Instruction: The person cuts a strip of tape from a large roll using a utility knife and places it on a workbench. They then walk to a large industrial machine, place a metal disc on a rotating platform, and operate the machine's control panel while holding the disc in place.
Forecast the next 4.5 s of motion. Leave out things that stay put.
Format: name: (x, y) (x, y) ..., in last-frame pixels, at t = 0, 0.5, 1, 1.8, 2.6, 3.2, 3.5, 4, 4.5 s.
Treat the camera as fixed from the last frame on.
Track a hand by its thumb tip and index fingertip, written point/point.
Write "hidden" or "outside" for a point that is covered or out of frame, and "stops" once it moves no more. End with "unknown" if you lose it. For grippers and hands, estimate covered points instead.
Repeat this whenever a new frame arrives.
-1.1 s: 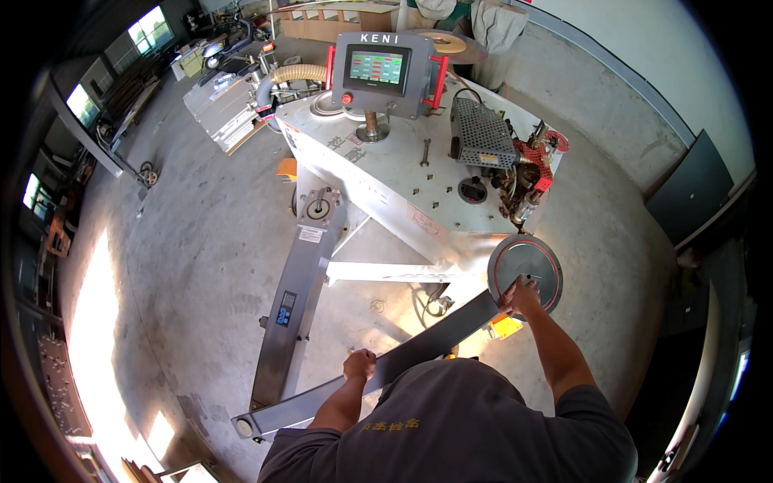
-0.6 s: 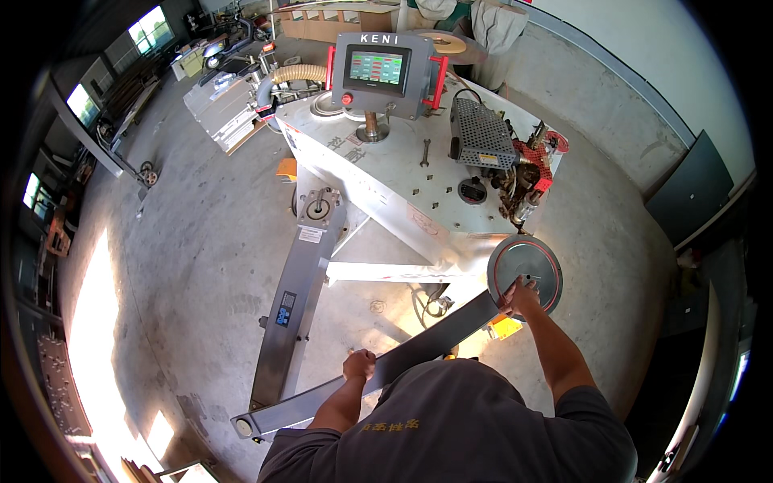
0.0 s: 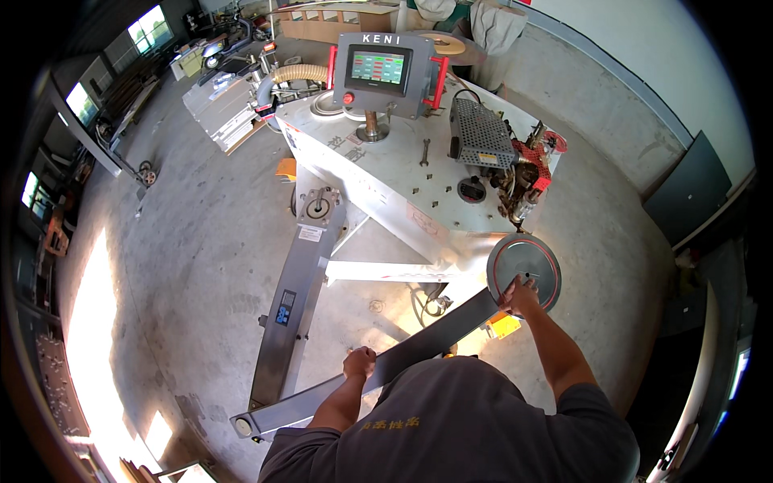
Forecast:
left hand: (371, 351)/(368, 353) (429, 384)/(430, 385) (448, 405)/(446, 404) (535, 452)/(529, 446) (589, 420)/(577, 416) (641, 405)/(634, 405) (661, 396)/(655, 397) (682, 385)/(678, 386) (690, 394)/(687, 393)
right hand: (501, 313)/(519, 277) (454, 386)/(452, 386) (479, 411)/(476, 411) (542, 458)/(542, 453) (590, 438)/(591, 435) (642, 423)/(643, 420) (658, 412)/(659, 411) (680, 395)/(681, 395) (689, 403)/(689, 403)

